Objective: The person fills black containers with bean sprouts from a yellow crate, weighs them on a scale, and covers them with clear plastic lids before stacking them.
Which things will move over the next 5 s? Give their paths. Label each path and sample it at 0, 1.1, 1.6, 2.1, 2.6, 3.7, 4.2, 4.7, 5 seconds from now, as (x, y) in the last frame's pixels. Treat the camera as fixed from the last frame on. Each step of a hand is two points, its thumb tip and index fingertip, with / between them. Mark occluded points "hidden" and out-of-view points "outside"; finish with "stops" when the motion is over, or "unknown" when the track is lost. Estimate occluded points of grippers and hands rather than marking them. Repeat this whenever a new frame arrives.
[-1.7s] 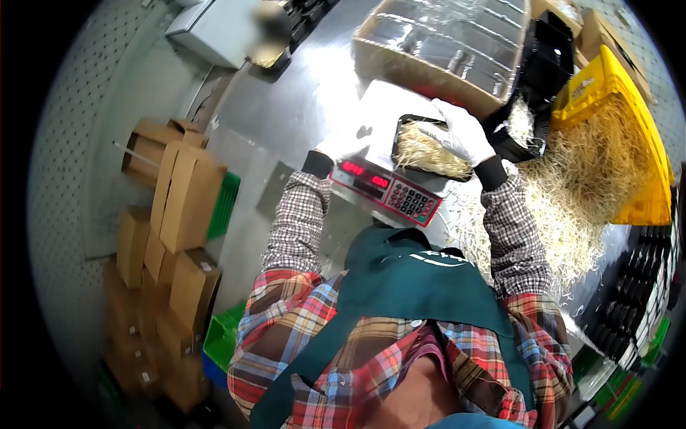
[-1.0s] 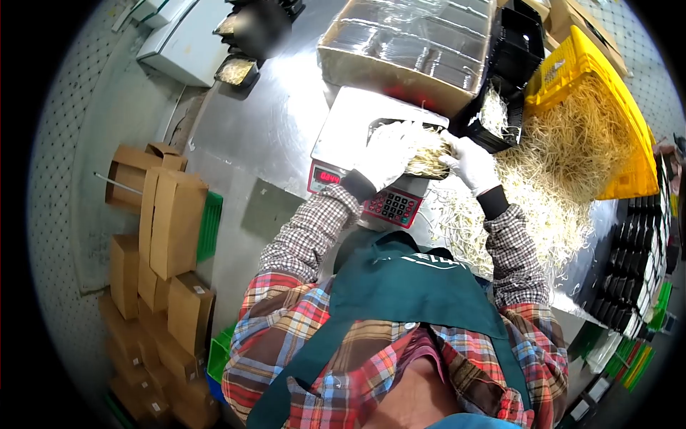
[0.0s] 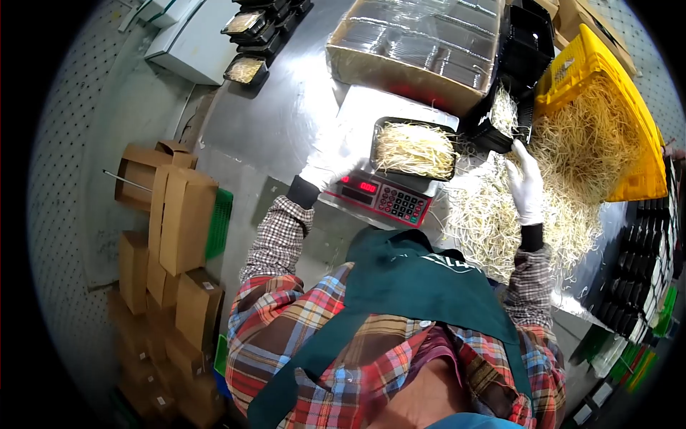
black container of bean sprouts: (415, 150) (418, 145) (408, 158) (404, 162) (410, 142) (414, 144) (416, 143) (409, 141) (409, 141)
left hand: (370, 159)/(362, 116) (382, 159)/(382, 125) (406, 154)/(408, 132) (401, 160)/(402, 132) (385, 146)/(385, 104) (406, 136)/(410, 121) (386, 112)/(396, 94) (404, 37)/(386, 36) (380, 37)/(379, 42)
right hand: (504, 164)/(514, 144) (455, 156)/(454, 125) (414, 152)/(417, 138) (416, 124)/(415, 120) (439, 172)/(458, 123) (417, 110)/(427, 104) (499, 168)/(507, 150) (498, 225)/(508, 216) (497, 225)/(505, 216)

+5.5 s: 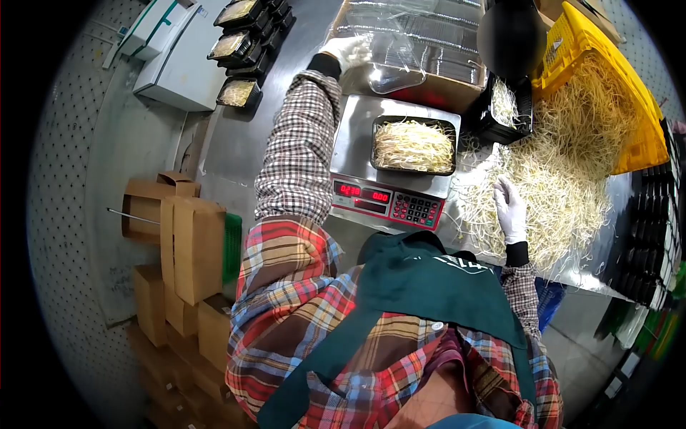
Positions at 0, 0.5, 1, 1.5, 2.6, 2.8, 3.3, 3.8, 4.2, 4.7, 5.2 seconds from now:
clear plastic lid: (390, 64) (393, 54) (492, 127) (388, 90) (356, 130) (364, 134) (333, 123) (302, 113) (281, 146) (293, 151) (319, 184)
left hand: (364, 37)/(363, 43) (374, 55)/(378, 57) (464, 117)/(482, 101) (373, 136)/(353, 80) (331, 133)/(336, 131) (342, 139)/(351, 137) (300, 166)/(306, 150) (307, 141)/(320, 125) (292, 168)/(296, 151) (280, 176)/(288, 160) (297, 177)/(305, 170)
right hand: (497, 191)/(502, 177) (492, 194)/(496, 179) (553, 156)/(518, 141) (437, 115)/(422, 81) (462, 132)/(466, 112) (409, 129)/(405, 108) (521, 157)/(523, 133) (472, 213)/(486, 211) (514, 203)/(510, 208) (456, 144)/(455, 140) (443, 138)/(455, 106)

